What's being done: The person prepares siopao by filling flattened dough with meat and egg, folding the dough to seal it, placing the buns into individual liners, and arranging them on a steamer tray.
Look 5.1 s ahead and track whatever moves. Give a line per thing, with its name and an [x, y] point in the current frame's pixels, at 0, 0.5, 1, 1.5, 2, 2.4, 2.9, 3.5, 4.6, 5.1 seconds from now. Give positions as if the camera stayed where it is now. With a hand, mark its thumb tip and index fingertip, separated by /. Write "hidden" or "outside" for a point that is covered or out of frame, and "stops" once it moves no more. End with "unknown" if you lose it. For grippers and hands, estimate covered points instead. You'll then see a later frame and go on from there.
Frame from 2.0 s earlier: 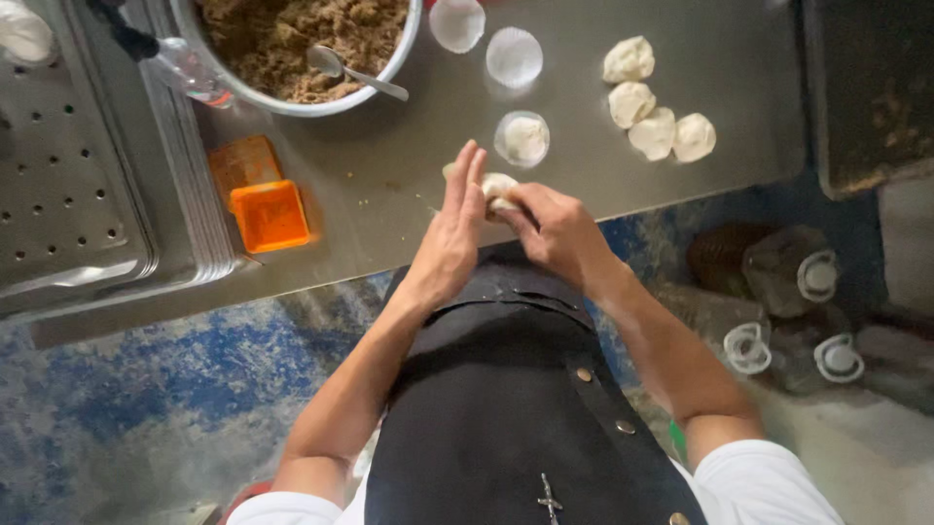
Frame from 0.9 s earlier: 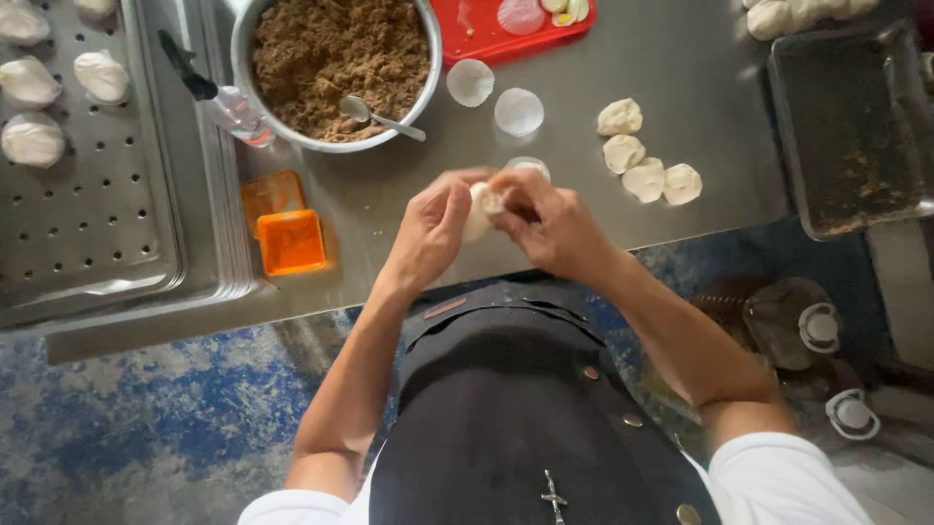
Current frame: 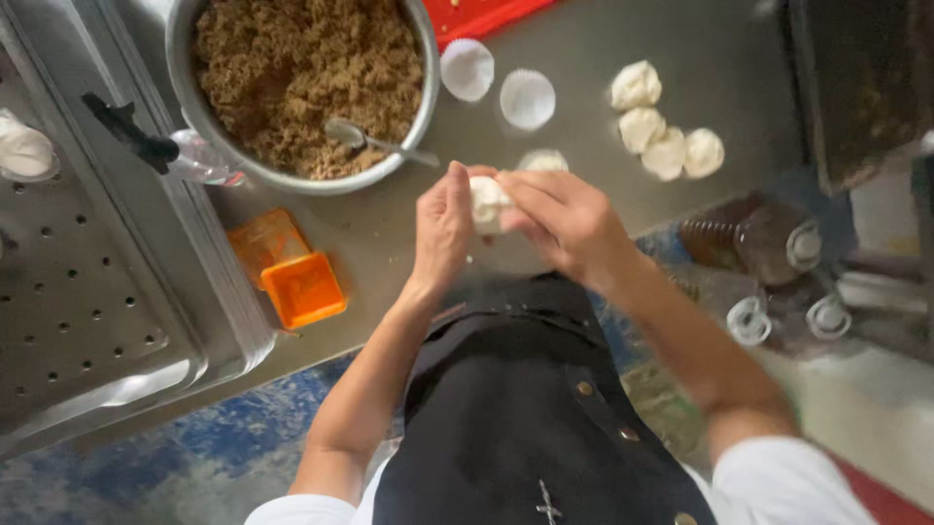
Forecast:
white dough bun: [486, 203] [529, 186] [529, 139] [594, 180] stops
white dough bun: [635, 86] [635, 86] [635, 86] [635, 86] [608, 127] [478, 210] [346, 251] [331, 252] [266, 144] [289, 164]
metal spoon: [378, 143] [378, 143] [378, 143] [378, 143] [378, 143] [378, 143] [378, 143] [340, 147] [322, 149] [303, 147]
white paper liner: [527, 99] [527, 99] [544, 109] [594, 180] stops
left hand: [457, 170]/[496, 179] [511, 164]/[490, 148] [463, 146]/[482, 144] [476, 133]/[482, 129] [511, 126]/[544, 120] [430, 132]/[485, 90] [297, 170]/[322, 135] [336, 254]/[336, 237] [238, 150]/[254, 128] [283, 153]/[278, 139]
right hand: [507, 224]/[507, 184] [537, 203]/[527, 157] [539, 158]/[538, 117] [618, 161]/[629, 128] [624, 120]/[623, 111] [471, 143]/[478, 72] [390, 244]/[390, 233] [359, 159]/[362, 156] [363, 172]/[336, 148] [346, 169]/[325, 146]

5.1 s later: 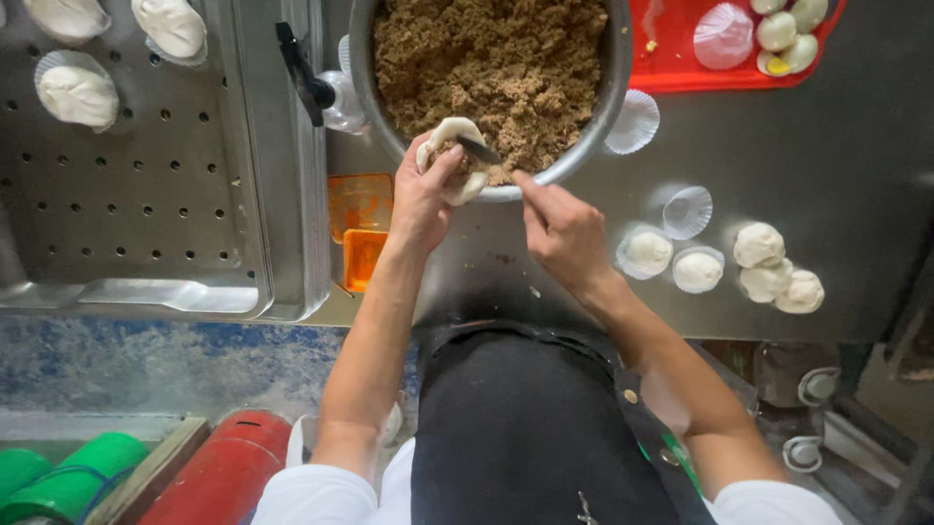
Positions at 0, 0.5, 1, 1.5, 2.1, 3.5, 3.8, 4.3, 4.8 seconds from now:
white dough bun: [455, 159] [461, 162] [481, 174] [518, 259] [528, 247] [558, 243] [569, 252] [582, 268] [570, 277]
metal spoon: [498, 162] [498, 170] [536, 151] [556, 167] stops
boiled egg piece: [569, 265] [569, 265] [569, 265] [572, 261] [567, 255] [552, 250] [563, 250] hidden hidden
left hand: [454, 147]/[449, 127] [465, 156]/[461, 135] [477, 173]/[476, 143] [520, 257]/[522, 238] [532, 246]/[535, 233] [556, 254]/[554, 215] [571, 259]/[574, 223] [573, 272]/[595, 243] [556, 284]/[583, 211]
right hand: [527, 197]/[518, 169] [528, 207]/[516, 176] [547, 160]/[539, 145] [566, 273]/[577, 247] [567, 253]/[566, 240] [581, 268]/[598, 258] [598, 271]/[614, 260] [594, 285]/[611, 256] [578, 295]/[579, 279]

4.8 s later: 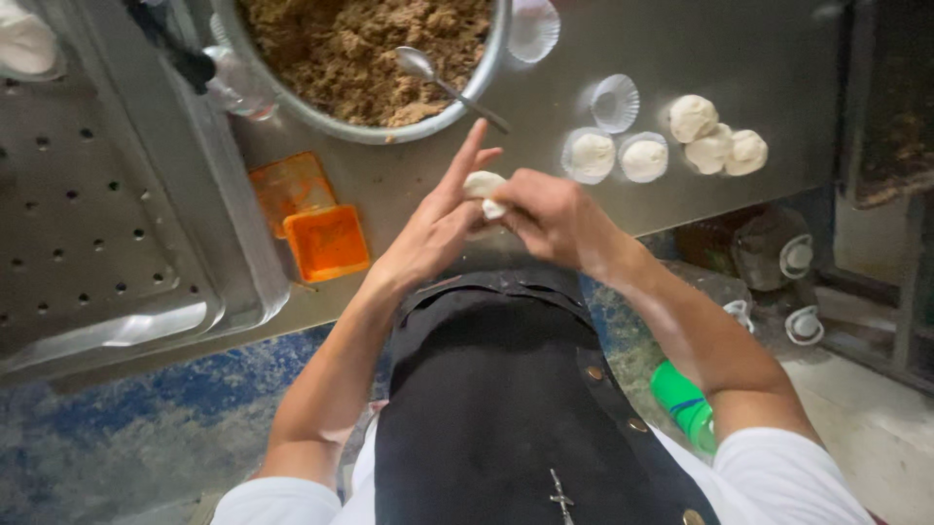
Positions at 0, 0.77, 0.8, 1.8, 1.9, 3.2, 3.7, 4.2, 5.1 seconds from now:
white dough bun: [486, 194] [493, 190] [493, 189] [485, 191] [485, 183] [596, 165] [582, 123] stops
white dough bun: [693, 118] [693, 118] [693, 118] [693, 118] [693, 118] [693, 118] [693, 118] [664, 159] [333, 277]
left hand: [475, 207]/[480, 123] [467, 172]/[473, 137] [469, 172]/[469, 129] [438, 157]/[492, 147] [425, 147]/[481, 140] [580, 144]/[570, 129] [542, 131]/[526, 126] [586, 111]/[610, 107] [299, 205]/[337, 166]
right hand: [500, 212]/[495, 194] [493, 215]/[497, 192] [492, 214]/[499, 190] [521, 195]/[526, 176] [523, 188]/[529, 169] [604, 186]/[615, 133] [604, 156]/[627, 94] [668, 151]/[664, 131] [373, 251]/[372, 239]

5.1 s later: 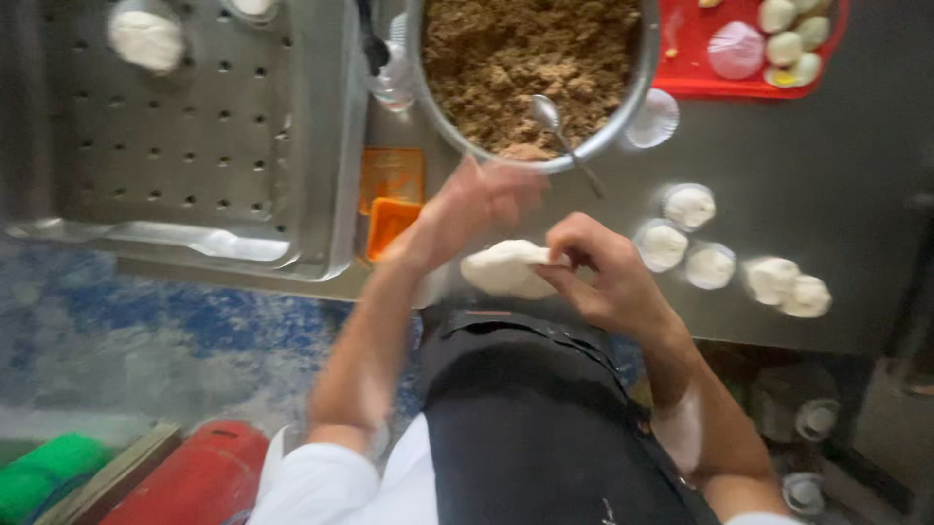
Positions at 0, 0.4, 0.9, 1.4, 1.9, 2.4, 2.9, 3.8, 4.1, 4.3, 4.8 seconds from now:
white dough bun: [509, 270] [509, 245] [504, 192] [501, 172] [451, 132] [476, 175] [502, 128] [512, 142] [523, 156] [529, 192] [532, 248]
metal spoon: [565, 143] [570, 133] [556, 154] [553, 135] [539, 132] [539, 142] [555, 140] [594, 126] [590, 130] [622, 146] [622, 146]
left hand: [519, 205]/[541, 184] [500, 223]/[517, 218] [497, 182]/[504, 175] [487, 166]/[499, 153] [436, 118]/[443, 110] [460, 159]/[474, 152] [502, 119]/[496, 104] [506, 126]/[509, 113] [513, 142]/[522, 124] [519, 186]/[526, 171] [538, 237]/[540, 229]
right hand: [546, 260]/[553, 250] [576, 145]/[586, 141] [584, 163]/[560, 151] [584, 145]/[560, 128] [564, 158]/[545, 134] [569, 156]/[545, 145] [576, 183]/[569, 146] [600, 169]/[594, 141] [590, 144]/[591, 142] [657, 185]/[658, 169] [586, 243]/[592, 233]

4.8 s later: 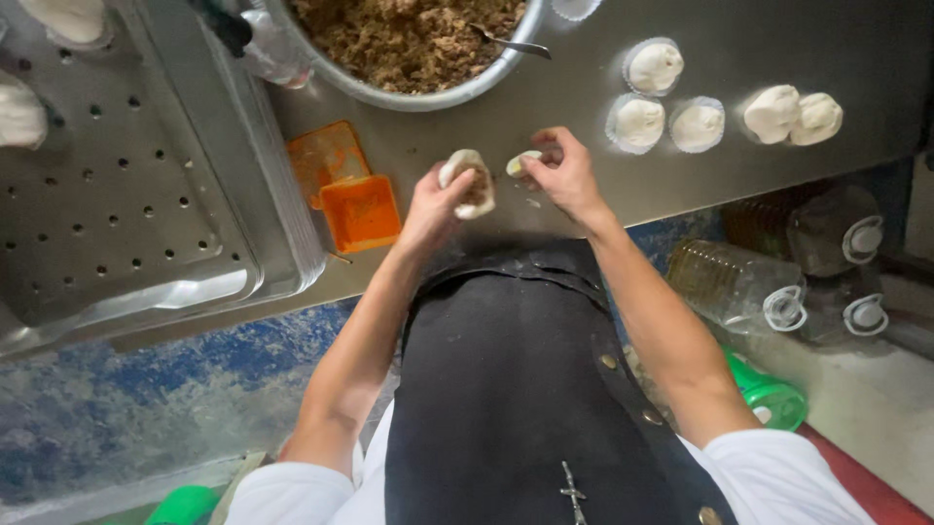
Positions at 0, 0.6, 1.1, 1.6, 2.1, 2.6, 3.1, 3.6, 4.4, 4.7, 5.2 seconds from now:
white dough bun: [467, 184] [468, 168] [471, 158] [493, 162] [498, 174] [504, 186] [492, 172] [486, 157] [477, 158] [502, 167] [514, 184]
boiled egg wedge: [521, 163] [476, 170] [477, 162] [494, 170] hidden hidden hidden hidden hidden hidden hidden
left hand: [468, 170]/[471, 160] [478, 174]/[479, 140] [471, 160]/[473, 124] [498, 164]/[499, 130] [508, 172]/[511, 138] [508, 183]/[527, 147] [468, 159]/[460, 112] [453, 141]/[485, 123] [499, 205]/[454, 107] [486, 189]/[498, 123] [490, 176]/[536, 136]
right hand: [525, 158]/[531, 144] [505, 171]/[500, 150] [515, 178]/[515, 153] [524, 170]/[527, 142] [529, 182]/[531, 151] [517, 194]/[518, 170] [518, 177]/[520, 160] [499, 175]/[501, 146] [524, 185]/[513, 133] [531, 189]/[543, 150] [536, 195]/[536, 175]

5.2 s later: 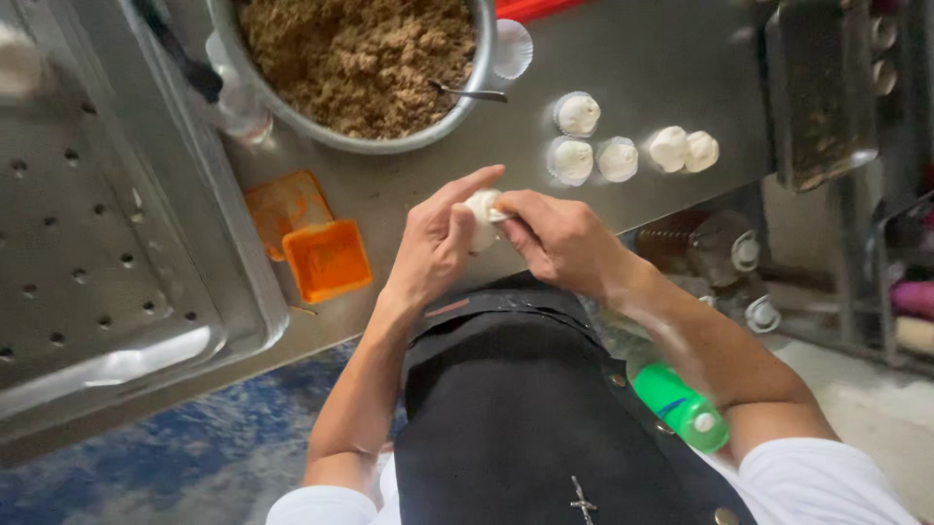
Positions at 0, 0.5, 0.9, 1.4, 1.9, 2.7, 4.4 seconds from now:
white bun in paper liner: [571, 160] [571, 160] [571, 160] [571, 160] [571, 160] [552, 194] outside
white dough bun: [617, 159] [617, 159] [617, 159] [617, 159] [617, 159] hidden outside
white dough bun: [576, 114] [576, 114] [576, 114] [576, 114] [576, 114] [576, 114] [537, 87]
white dough bun: [483, 214] [473, 239] [460, 210] [475, 30] [543, 114] [600, 159] [59, 284]
left hand: [467, 205]/[495, 174] [455, 227]/[474, 182] [442, 197]/[451, 173] [464, 125]/[462, 129] [457, 91]/[466, 80] [556, 171]/[549, 179] outside
right hand: [502, 223]/[501, 205] [473, 253]/[466, 223] [489, 251]/[482, 183] [490, 40]/[488, 3] [562, 108]/[552, 86] [593, 164]/[602, 137] [515, 82]/[538, 40]

